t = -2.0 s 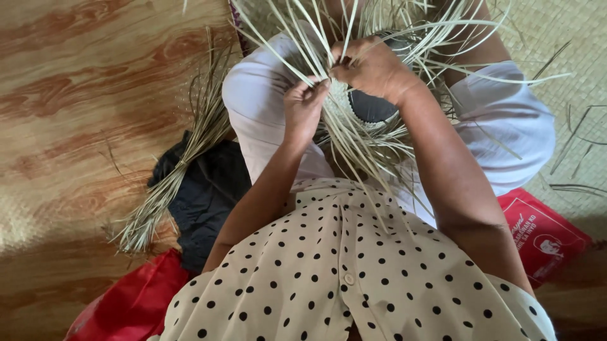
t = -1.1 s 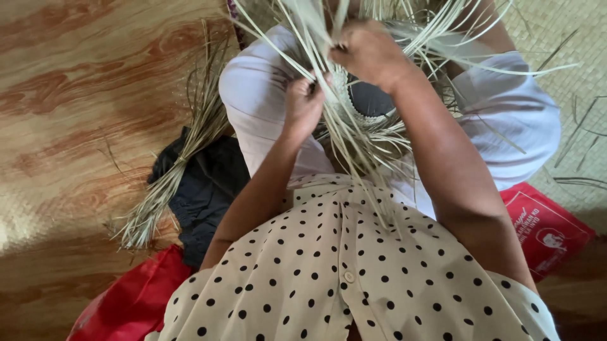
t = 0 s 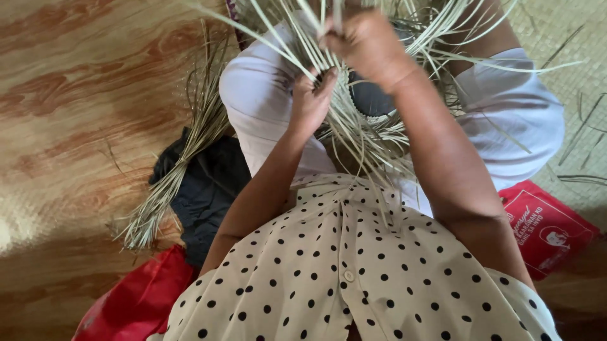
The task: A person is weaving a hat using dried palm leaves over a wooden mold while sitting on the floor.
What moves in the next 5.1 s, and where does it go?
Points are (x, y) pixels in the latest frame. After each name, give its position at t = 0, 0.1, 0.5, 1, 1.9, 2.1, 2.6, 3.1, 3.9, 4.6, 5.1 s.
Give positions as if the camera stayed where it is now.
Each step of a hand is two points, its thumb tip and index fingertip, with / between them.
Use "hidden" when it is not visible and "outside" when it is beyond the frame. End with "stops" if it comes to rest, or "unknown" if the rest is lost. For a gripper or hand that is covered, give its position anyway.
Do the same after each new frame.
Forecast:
right hand: (331, 44)/(333, 47) (334, 44)/(332, 40) (340, 62)/(339, 57) (340, 59)/(342, 59) (343, 62)/(341, 55) (352, 79)/(357, 80) (331, 25)/(318, 19) (348, 58)/(344, 57) (344, 52)/(347, 58) outside/(370, 0) (349, 70)/(348, 68)

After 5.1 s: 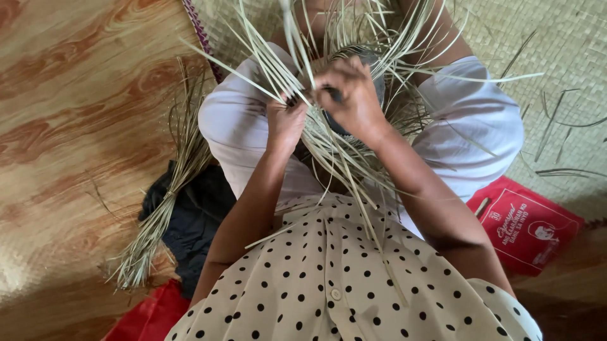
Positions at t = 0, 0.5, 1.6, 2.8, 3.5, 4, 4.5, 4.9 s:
left hand: (310, 96)/(308, 89) (316, 90)/(313, 92) (317, 94)/(311, 101) (317, 92)/(317, 91) (321, 86)/(316, 86) (323, 93)/(322, 91) (321, 94)/(318, 85) (321, 92)/(321, 85)
right hand: (316, 93)/(314, 91) (345, 95)/(337, 91) (348, 90)/(338, 82) (305, 32)/(298, 26) (353, 147)/(355, 151) (324, 77)/(326, 77) (357, 42)/(348, 47) (322, 84)/(317, 77)

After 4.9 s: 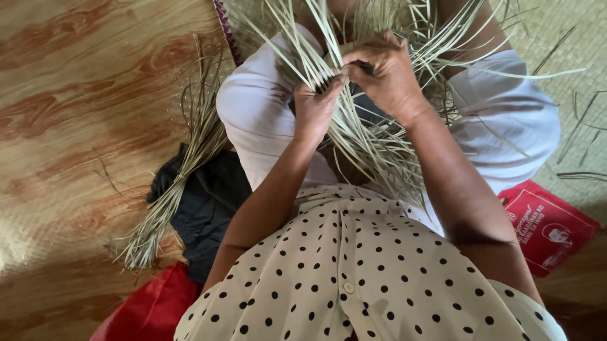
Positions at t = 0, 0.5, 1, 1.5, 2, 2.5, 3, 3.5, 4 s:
partly woven palm-leaf hat on a dark mold: (366, 104) (365, 100) (365, 101) (368, 90) (369, 91) (358, 98) (356, 100) (365, 98) (360, 96)
left hand: (342, 80)/(343, 73) (324, 82)/(330, 72) (342, 83)/(337, 74) (317, 80)/(311, 90) (316, 87)/(314, 96) (311, 99)/(307, 97) (309, 103)/(312, 98) (305, 104)/(308, 107) (300, 107)/(304, 102)
right hand: (344, 72)/(340, 64) (344, 43)/(336, 38) (347, 52)/(338, 57) (306, 107)/(299, 115) (260, 131)/(262, 142) (382, 84)/(378, 75) (333, 89)/(306, 89) (309, 103)/(306, 100) (305, 90)/(306, 85)

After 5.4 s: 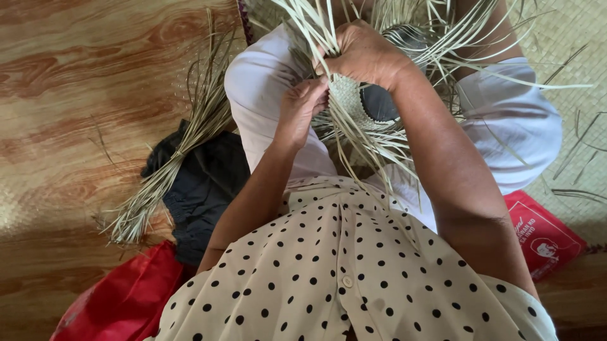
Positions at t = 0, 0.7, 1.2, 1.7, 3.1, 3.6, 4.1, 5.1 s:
left hand: (324, 83)/(328, 87) (332, 89)/(330, 82) (330, 86)/(330, 82) (333, 88)/(334, 83) (339, 79)/(342, 72) (342, 81)/(342, 64) (347, 80)/(348, 74) (347, 76)/(347, 69)
right hand: (325, 67)/(323, 67) (331, 71)/(333, 73) (328, 65)/(324, 64) (314, 55)/(314, 55) (344, 58)/(351, 60) (349, 70)/(343, 63) (334, 42)/(345, 53) (352, 51)/(341, 44)

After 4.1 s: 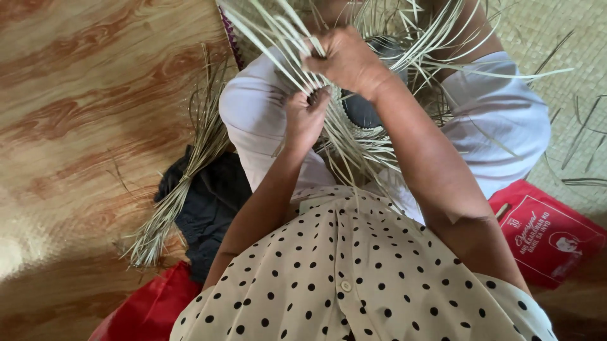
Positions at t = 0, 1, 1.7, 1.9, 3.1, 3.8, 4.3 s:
left hand: (328, 94)/(329, 88) (326, 91)/(326, 84) (328, 83)/(328, 83) (329, 85)/(328, 86) (335, 81)/(334, 80) (337, 80)/(334, 74) (340, 79)/(339, 80)
right hand: (308, 62)/(320, 70) (326, 67)/(315, 63) (338, 84)/(329, 82) (331, 65)/(328, 65) (335, 49)/(333, 56) (337, 80)/(336, 72) (368, 90)/(369, 87)

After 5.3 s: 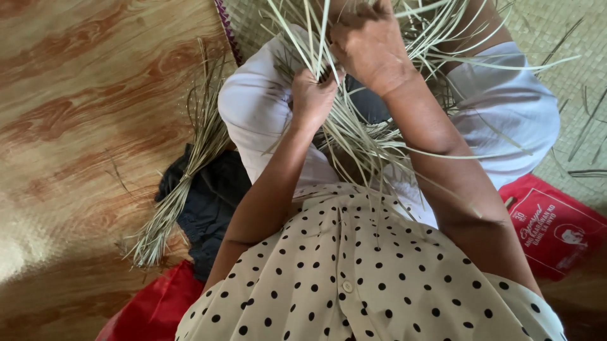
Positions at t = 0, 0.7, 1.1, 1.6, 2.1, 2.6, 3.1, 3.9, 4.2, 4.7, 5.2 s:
left hand: (341, 72)/(335, 67) (336, 76)/(338, 79) (347, 69)/(339, 68) (358, 81)/(347, 74) (344, 85)/(340, 79) (336, 86)/(335, 80) (337, 85)/(335, 92) (323, 84)/(328, 75) (306, 93)/(314, 87) (321, 111)/(319, 115) (312, 95)/(314, 104)
right hand: (339, 40)/(341, 42) (347, 86)/(331, 99) (385, 93)/(382, 112) (386, 79)/(386, 95) (388, 83)/(386, 108) (340, 81)/(332, 73) (342, 81)/(334, 71) (326, 84)/(332, 95) (256, 156)/(270, 155) (258, 152)/(268, 162) (356, 87)/(362, 95)

